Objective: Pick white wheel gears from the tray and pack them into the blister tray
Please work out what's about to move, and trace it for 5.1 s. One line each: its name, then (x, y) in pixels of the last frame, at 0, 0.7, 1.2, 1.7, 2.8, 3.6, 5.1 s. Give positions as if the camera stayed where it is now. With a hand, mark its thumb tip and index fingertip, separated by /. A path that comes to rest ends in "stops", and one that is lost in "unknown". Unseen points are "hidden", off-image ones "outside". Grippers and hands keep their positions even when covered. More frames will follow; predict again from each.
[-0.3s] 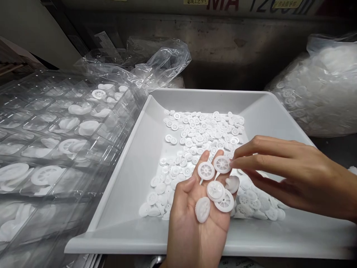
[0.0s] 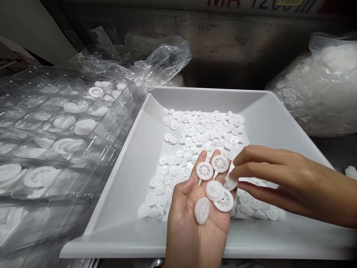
handful of white wheel gears: (215, 188) (212, 185) (212, 187) (212, 186) (208, 185) (215, 190) (220, 191)
left hand: (194, 169)/(204, 151) (190, 171)/(196, 157) (190, 170)/(197, 158) (189, 171)/(198, 158) (184, 170)/(190, 154) (199, 168)/(209, 154) (197, 180)/(208, 150)
right hand: (245, 190)/(233, 185) (232, 175)/(240, 182) (242, 169)/(246, 170) (240, 194)/(233, 176) (253, 193)/(254, 188) (220, 194)/(215, 188) (253, 239)/(282, 253)

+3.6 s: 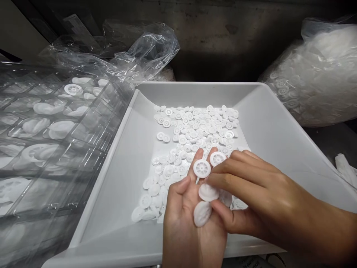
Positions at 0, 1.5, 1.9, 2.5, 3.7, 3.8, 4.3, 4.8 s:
left hand: (191, 168)/(202, 151) (188, 181)/(200, 148) (182, 180)/(197, 148) (179, 177)/(196, 149) (189, 172)/(203, 150) (188, 171)/(203, 149) (188, 172)/(205, 150) (193, 175)/(203, 149)
right hand: (213, 195)/(208, 188) (249, 238)/(278, 250) (250, 233)/(267, 254) (232, 252)/(240, 228) (230, 241)/(211, 227) (234, 244)/(213, 228) (231, 239)/(222, 241) (230, 241)/(229, 253)

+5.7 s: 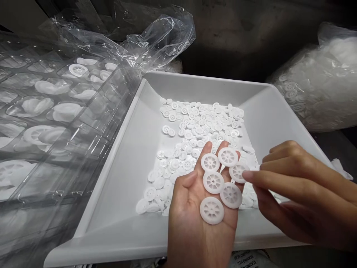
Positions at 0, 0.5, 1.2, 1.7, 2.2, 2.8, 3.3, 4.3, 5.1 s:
handful of white wheel gears: (222, 183) (221, 183) (233, 190) (244, 196) (244, 202) (247, 207) (294, 232) (286, 229) (273, 224)
left hand: (196, 166)/(207, 144) (194, 165)/(208, 145) (289, 205)/(320, 171) (220, 189)/(205, 151) (260, 228)/(222, 164) (240, 224)/(218, 178) (197, 181)/(199, 161) unknown
right hand: (253, 190)/(245, 185) (274, 172)/(260, 175) (300, 169)/(265, 131) (292, 169)/(263, 135) (287, 176)/(270, 167) (254, 213)/(276, 183) unknown

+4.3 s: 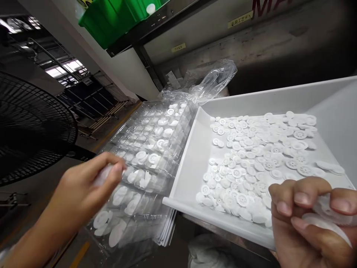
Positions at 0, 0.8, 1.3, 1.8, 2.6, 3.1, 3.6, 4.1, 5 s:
handful of white wheel gears: (329, 220) (319, 218) (316, 216) (309, 209) hidden hidden hidden hidden hidden
handful of white wheel gears: hidden hidden hidden hidden hidden (264, 212) (280, 196) (258, 172) (278, 179)
left hand: (114, 158)/(126, 163) (137, 140)/(136, 140) (134, 134)/(131, 127) (131, 156)/(131, 154) unknown
right hand: (288, 218)/(341, 213) (284, 212)/(320, 221) (285, 207)/(320, 215) (280, 208)/(306, 208) (286, 181)/(266, 177) (272, 208)/(258, 217) (280, 195)/(274, 201) (296, 174)/(258, 160) (299, 176)/(279, 156)

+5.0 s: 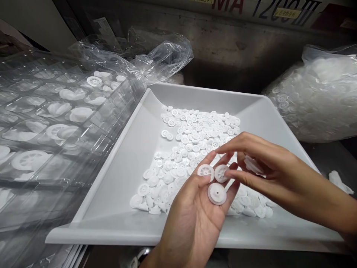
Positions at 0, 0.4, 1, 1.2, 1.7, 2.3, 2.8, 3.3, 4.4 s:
handful of white wheel gears: (215, 181) (219, 183) (214, 180) (213, 176) (211, 173) (207, 172) (208, 170) (208, 169) (206, 167)
left hand: (213, 171)/(215, 149) (214, 173)/(223, 152) (208, 168)/(216, 147) (207, 169)/(214, 150) (201, 168)/(205, 149) (195, 162)/(211, 144) (193, 162)/(210, 152) (190, 159)/(208, 146) (188, 161)/(199, 140)
right hand: (231, 177)/(218, 157) (235, 172)/(218, 156) (227, 186)/(231, 183) (228, 175)/(235, 173) (225, 164)/(226, 165) (221, 203)/(210, 195) (228, 197)/(211, 196) (232, 193)/(220, 198) (231, 170)/(224, 150)

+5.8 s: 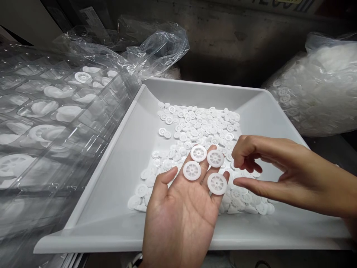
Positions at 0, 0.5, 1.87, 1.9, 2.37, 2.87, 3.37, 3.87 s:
handful of white wheel gears: (206, 167) (207, 168) (208, 169) (208, 169) (207, 168) (226, 179) (248, 191) (250, 194)
left hand: (184, 161)/(198, 138) (182, 161)/(198, 141) (185, 160)/(204, 141) (185, 160)/(205, 140) (180, 157)/(201, 136) unknown
right hand: (240, 185)/(244, 175) (236, 185)/(239, 173) (232, 181)/(235, 174) (233, 180)/(235, 173) (234, 174)/(236, 167) unknown

